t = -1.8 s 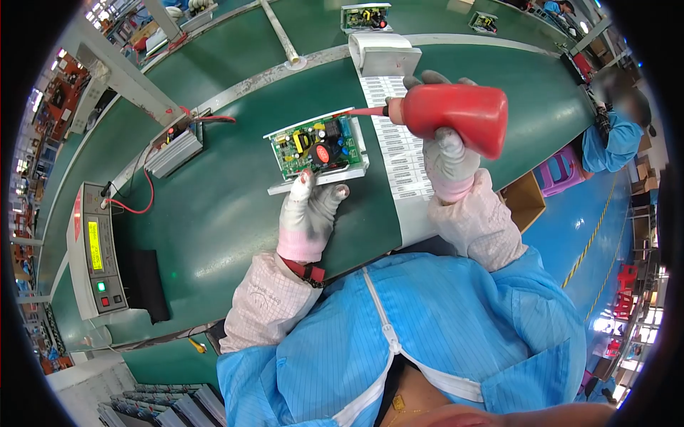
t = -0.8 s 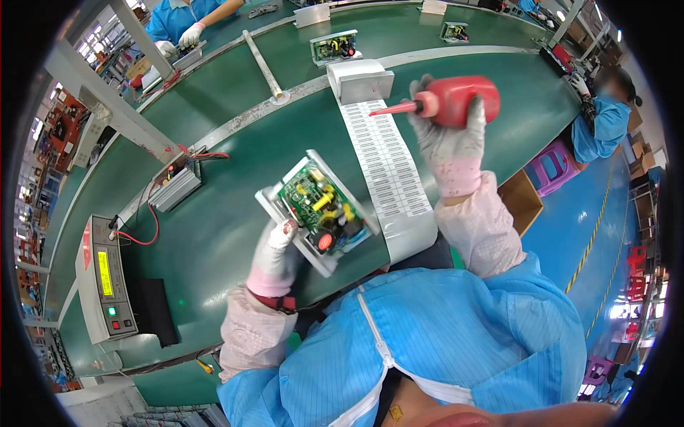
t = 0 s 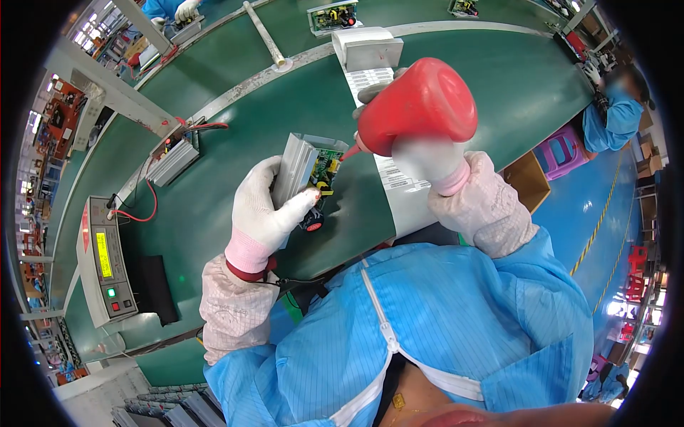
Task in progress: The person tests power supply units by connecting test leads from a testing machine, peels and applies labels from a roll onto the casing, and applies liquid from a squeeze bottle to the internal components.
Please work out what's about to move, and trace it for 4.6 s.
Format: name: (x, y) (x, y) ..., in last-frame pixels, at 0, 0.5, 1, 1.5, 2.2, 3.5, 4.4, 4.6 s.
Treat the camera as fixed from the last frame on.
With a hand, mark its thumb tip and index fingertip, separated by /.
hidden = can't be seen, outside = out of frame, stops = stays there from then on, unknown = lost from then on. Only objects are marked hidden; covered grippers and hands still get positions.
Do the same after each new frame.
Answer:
red squeeze bottle: (415, 107) (423, 105) (460, 85) (477, 120) stops
power supply unit in metal casing: (310, 176) (313, 175) (308, 178) (270, 206) stops
power supply unit in metal casing: (172, 159) (172, 159) (172, 159) (172, 159) (182, 146) (183, 160) (127, 420) (127, 422)
red and black test leads: (210, 126) (210, 126) (210, 126) (210, 126) (210, 126) (246, 130) (238, 120) (241, 121)
left hand: (316, 197)/(286, 165) (324, 204)/(289, 167) (321, 210)/(286, 170) (298, 246)/(316, 228) (185, 165)/(173, 136) (194, 169)/(170, 159) (133, 424)/(118, 424) (138, 426)/(125, 426)
right hand: (396, 156)/(393, 70) (404, 147)/(403, 70) (470, 87)/(448, 68) (476, 128)/(481, 123) (457, 62)/(441, 58) (251, 110)/(249, 110) stops

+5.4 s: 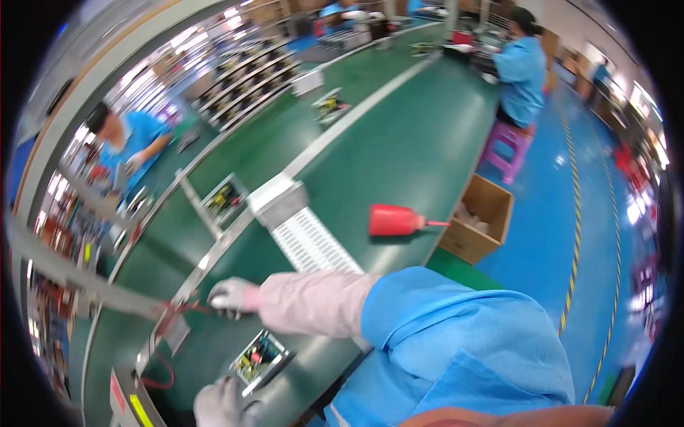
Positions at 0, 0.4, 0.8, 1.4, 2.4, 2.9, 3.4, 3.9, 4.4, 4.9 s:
power supply unit in metal casing: (260, 361) (268, 355) (218, 335) (201, 333) (199, 334) (190, 330) (173, 336) stops
power supply unit in metal casing: (224, 199) (224, 199) (224, 199) (224, 199) (224, 199) (224, 199) (223, 203) (211, 184) (253, 320) (264, 318)
left hand: (247, 406)/(228, 380) (275, 371)/(253, 346) (230, 346)/(206, 333) (212, 342)/(189, 333) (211, 342)/(189, 333) (198, 342)/(178, 328) (199, 358)/(173, 346) (167, 426)/outside (207, 402)/(191, 388) (340, 339)/(331, 324)
right hand: (216, 305)/(212, 303) (216, 303)/(216, 304) (213, 309)/(210, 304) (216, 316)/(214, 309) (214, 319)/(214, 312) (208, 307)/(204, 301) (220, 207)/(211, 189) (214, 188)/(204, 173) (255, 318)/(233, 307) (359, 280)/(347, 273)

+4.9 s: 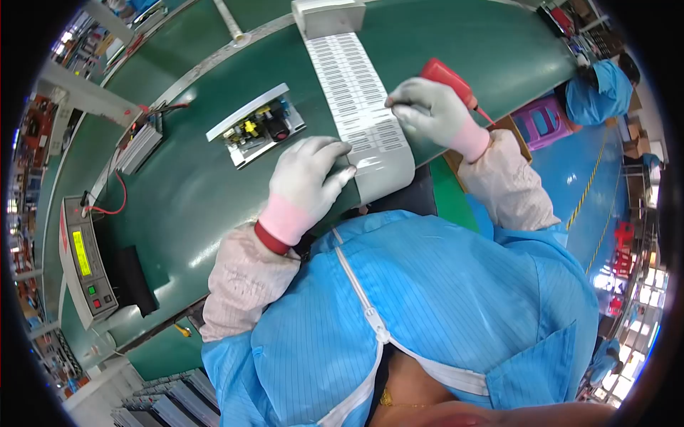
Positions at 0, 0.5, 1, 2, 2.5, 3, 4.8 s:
power supply unit in metal casing: (256, 127) (256, 127) (256, 127) (274, 139) (276, 139) (267, 146) hidden
small barcode label: hidden (393, 139) (398, 141) (251, 126) (255, 123) hidden hidden
left hand: (350, 172)/(344, 150) (387, 151)/(384, 134) (368, 144)/(365, 123) (250, 150)/(234, 131) (251, 149)/(245, 133) (245, 154)/(240, 137) unknown
right hand: (400, 113)/(390, 99) (405, 147)/(404, 131) (415, 155)/(414, 148) (263, 105)/(269, 105) (262, 112)/(270, 105) (270, 111)/(274, 106) unknown

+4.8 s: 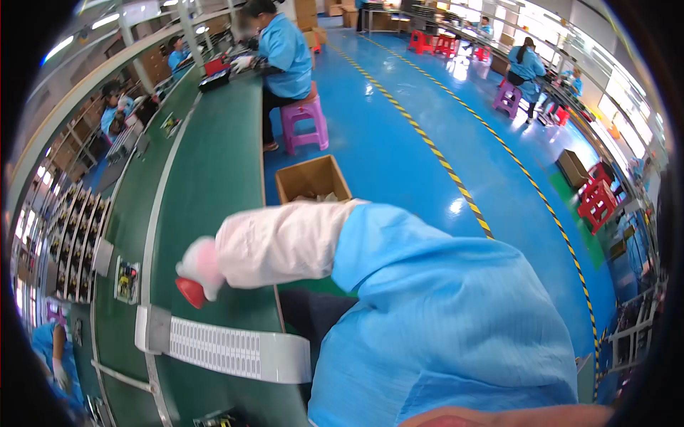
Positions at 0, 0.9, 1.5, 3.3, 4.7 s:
red squeeze bottle: hidden (182, 412) (186, 417) (171, 367) (205, 409)

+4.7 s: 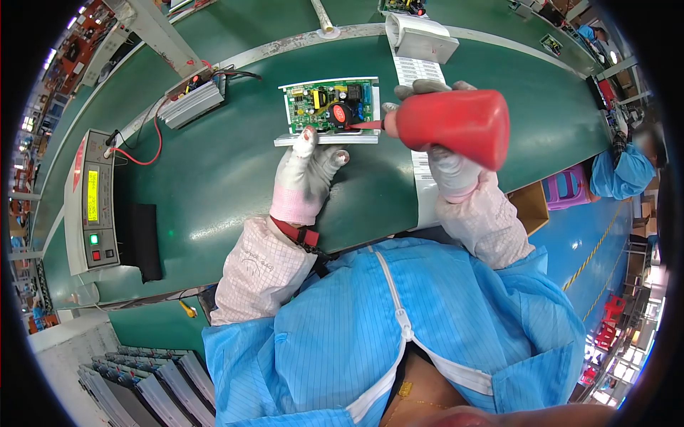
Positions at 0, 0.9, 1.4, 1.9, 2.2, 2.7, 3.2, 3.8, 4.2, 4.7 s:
red squeeze bottle: (449, 123) (467, 91) (482, 96) (499, 101) (510, 84) (480, 105) (478, 108) (488, 94) (517, 105) (521, 131)
power supply unit in metal casing: (330, 110) (332, 116) (333, 116) (343, 117) (333, 149) (326, 164) (332, 161) (337, 157) (310, 138) (326, 131)
left hand: (306, 131)/(323, 130) (313, 138)/(325, 131) (310, 138)/(327, 128) (300, 137)/(329, 129) (311, 138)/(328, 125) (341, 168)/(315, 135) (344, 175)/(317, 135) (353, 187)/(321, 134) (283, 125)/(300, 118) (310, 132)/(319, 128)
right hand: (437, 162)/(450, 75) (445, 106)/(457, 64) (467, 106)/(475, 72) (489, 118)/(503, 67) (530, 91)/(486, 59) (460, 146)/(457, 63) (456, 147)/(458, 69) (472, 120)/(463, 67) (519, 105)/(510, 107) (454, 109)/(451, 65)

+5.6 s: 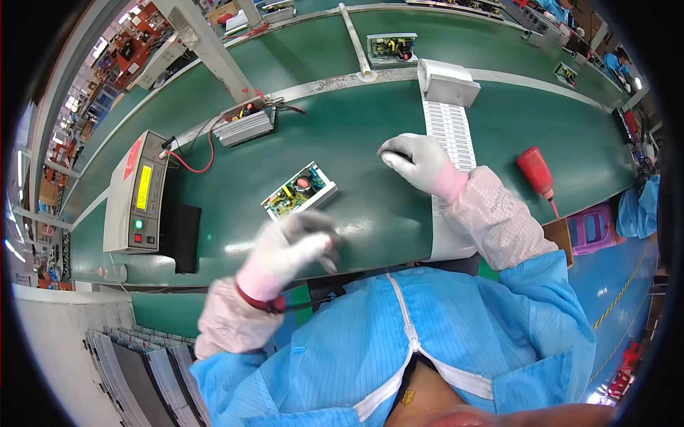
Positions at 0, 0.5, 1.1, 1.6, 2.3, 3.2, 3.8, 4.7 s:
power supply unit in metal casing: (244, 125) (253, 121) (253, 143) (203, 165) outside outside hidden hidden
red and black test leads: (290, 108) (290, 108) (284, 119) (310, 118) (309, 108) (311, 105) (308, 113) (297, 114)
left hand: (328, 240)/(331, 228) (256, 125)/(254, 101) (256, 165)/(252, 133) (215, 191)/(186, 157) outside outside outside (315, 210)/(300, 177)
right hand: (390, 161)/(383, 148) (367, 148)/(356, 141) (277, 152)/(282, 149) (327, 120)/(326, 115) (332, 111)/(327, 109) (331, 112)/(326, 109) (328, 119)/(324, 113) (328, 127)/(324, 125)

